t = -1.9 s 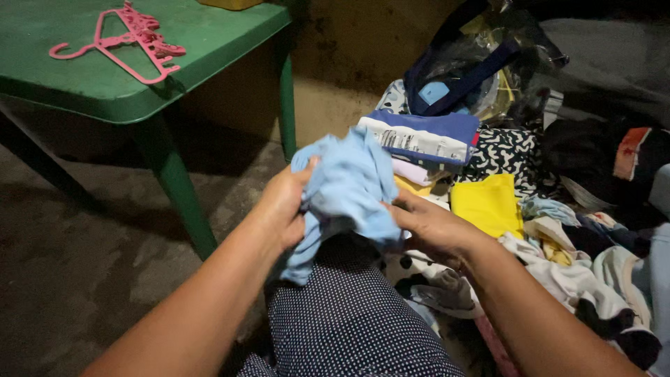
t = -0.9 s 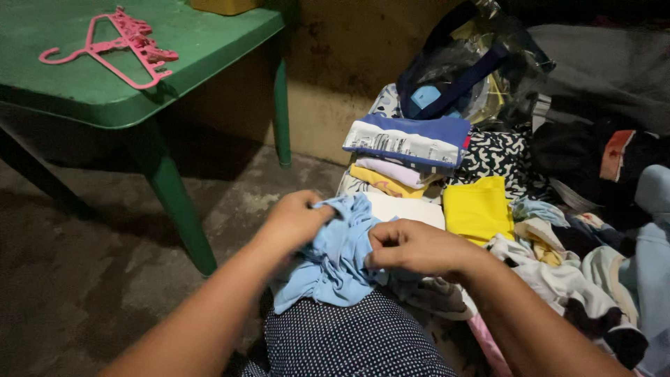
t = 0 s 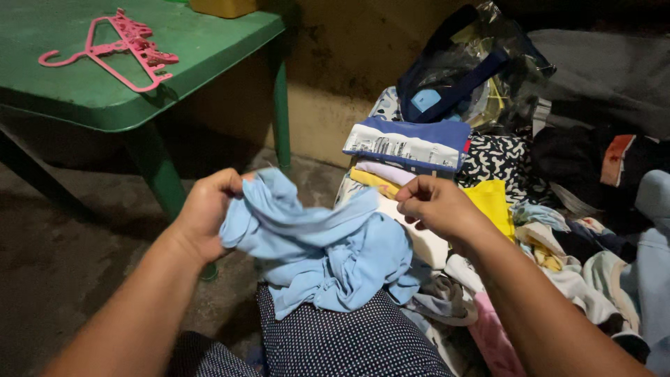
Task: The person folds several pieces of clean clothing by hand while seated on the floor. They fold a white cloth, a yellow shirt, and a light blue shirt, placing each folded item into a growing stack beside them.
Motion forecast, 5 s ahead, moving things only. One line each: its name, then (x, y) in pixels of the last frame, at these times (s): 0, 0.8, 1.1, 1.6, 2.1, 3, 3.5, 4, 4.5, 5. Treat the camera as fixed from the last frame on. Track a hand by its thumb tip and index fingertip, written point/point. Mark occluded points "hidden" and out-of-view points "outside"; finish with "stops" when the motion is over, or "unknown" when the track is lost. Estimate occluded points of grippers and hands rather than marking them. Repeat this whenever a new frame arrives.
light blue T-shirt: (325, 243) (332, 257) (355, 209) (350, 236) (325, 222) (323, 211) (348, 223) (344, 207) (349, 223) (322, 221)
left hand: (250, 180)/(283, 177) (322, 196)/(314, 207) (346, 209)/(334, 200) (317, 170)/(331, 181) (312, 137)/(325, 155) (288, 111)/(298, 120) (355, 194)/(332, 165) (316, 155)/(333, 171) (317, 164)/(345, 175) (312, 130)/(343, 141)
right hand: (398, 208)/(400, 204) (365, 163)/(362, 173) (423, 95)/(409, 93) (425, 162)/(430, 166) (372, 198)/(368, 192) (409, 221)/(407, 185) (369, 140)/(356, 134) (409, 165)/(391, 149) (382, 165)/(381, 162) (320, 242)/(319, 216)

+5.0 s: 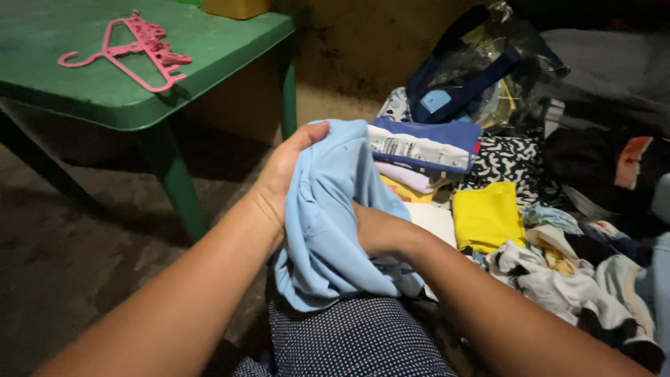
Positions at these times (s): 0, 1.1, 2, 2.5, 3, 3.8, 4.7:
light blue T-shirt: (330, 218) (333, 207) (333, 236) (336, 216) (363, 227) (355, 222) (360, 220)
left hand: (321, 126)/(352, 137) (303, 122)/(338, 134) (310, 196)/(308, 188) (310, 144)/(313, 146) (353, 220)/(350, 209) (337, 196)/(349, 190) (330, 158)/(335, 182)
right hand: (327, 238)/(327, 212) (367, 184)/(356, 173) (401, 188)/(399, 180) (359, 196)/(348, 189) (411, 124)/(392, 140) (409, 130)/(385, 141) (427, 137)/(394, 145)

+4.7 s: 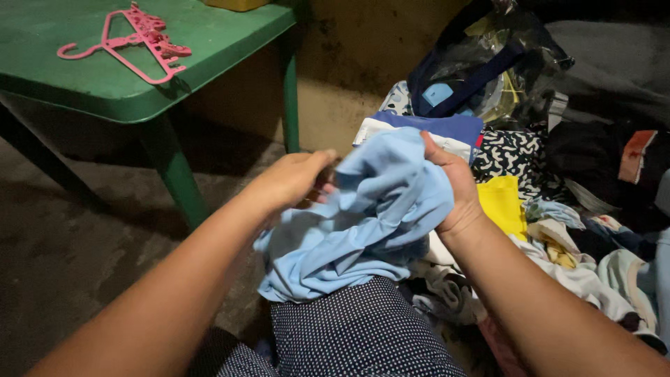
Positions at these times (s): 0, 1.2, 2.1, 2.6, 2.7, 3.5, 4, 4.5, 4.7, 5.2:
light blue T-shirt: (358, 218) (317, 247) (316, 245) (310, 250) (309, 248) (342, 236) (332, 219) (306, 207) (299, 209) (289, 216)
left hand: (328, 155)/(333, 180) (286, 248)/(282, 254) (270, 240)/(278, 246) (261, 209)/(262, 210) (244, 187)/(246, 188) (311, 214)/(293, 203) (260, 141)/(254, 158) (235, 130)/(243, 138) (237, 129)/(249, 138) (263, 118)/(268, 136)
right hand: (425, 134)/(392, 142) (345, 195)/(356, 182) (398, 211)/(402, 209) (362, 232)/(356, 217) (362, 208)/(363, 197) (396, 174)/(397, 179) (401, 149)/(402, 153) (358, 115)/(358, 114) (320, 126)/(323, 113) (264, 175)/(262, 172)

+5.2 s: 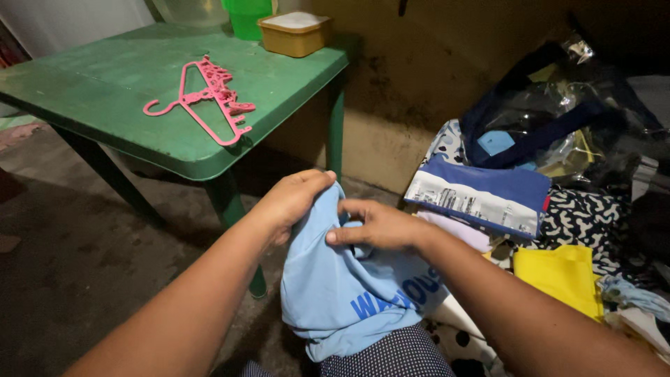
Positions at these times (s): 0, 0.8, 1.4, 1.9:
light blue T-shirt: (351, 281) (359, 273) (294, 232) (286, 228)
left hand: (331, 175)/(334, 192) (328, 205)/(333, 199) (204, 144)/(210, 141) (190, 123)/(201, 127)
right hand: (330, 239)/(325, 229) (330, 187)/(330, 195) (342, 151)/(345, 140) (332, 118)/(324, 120)

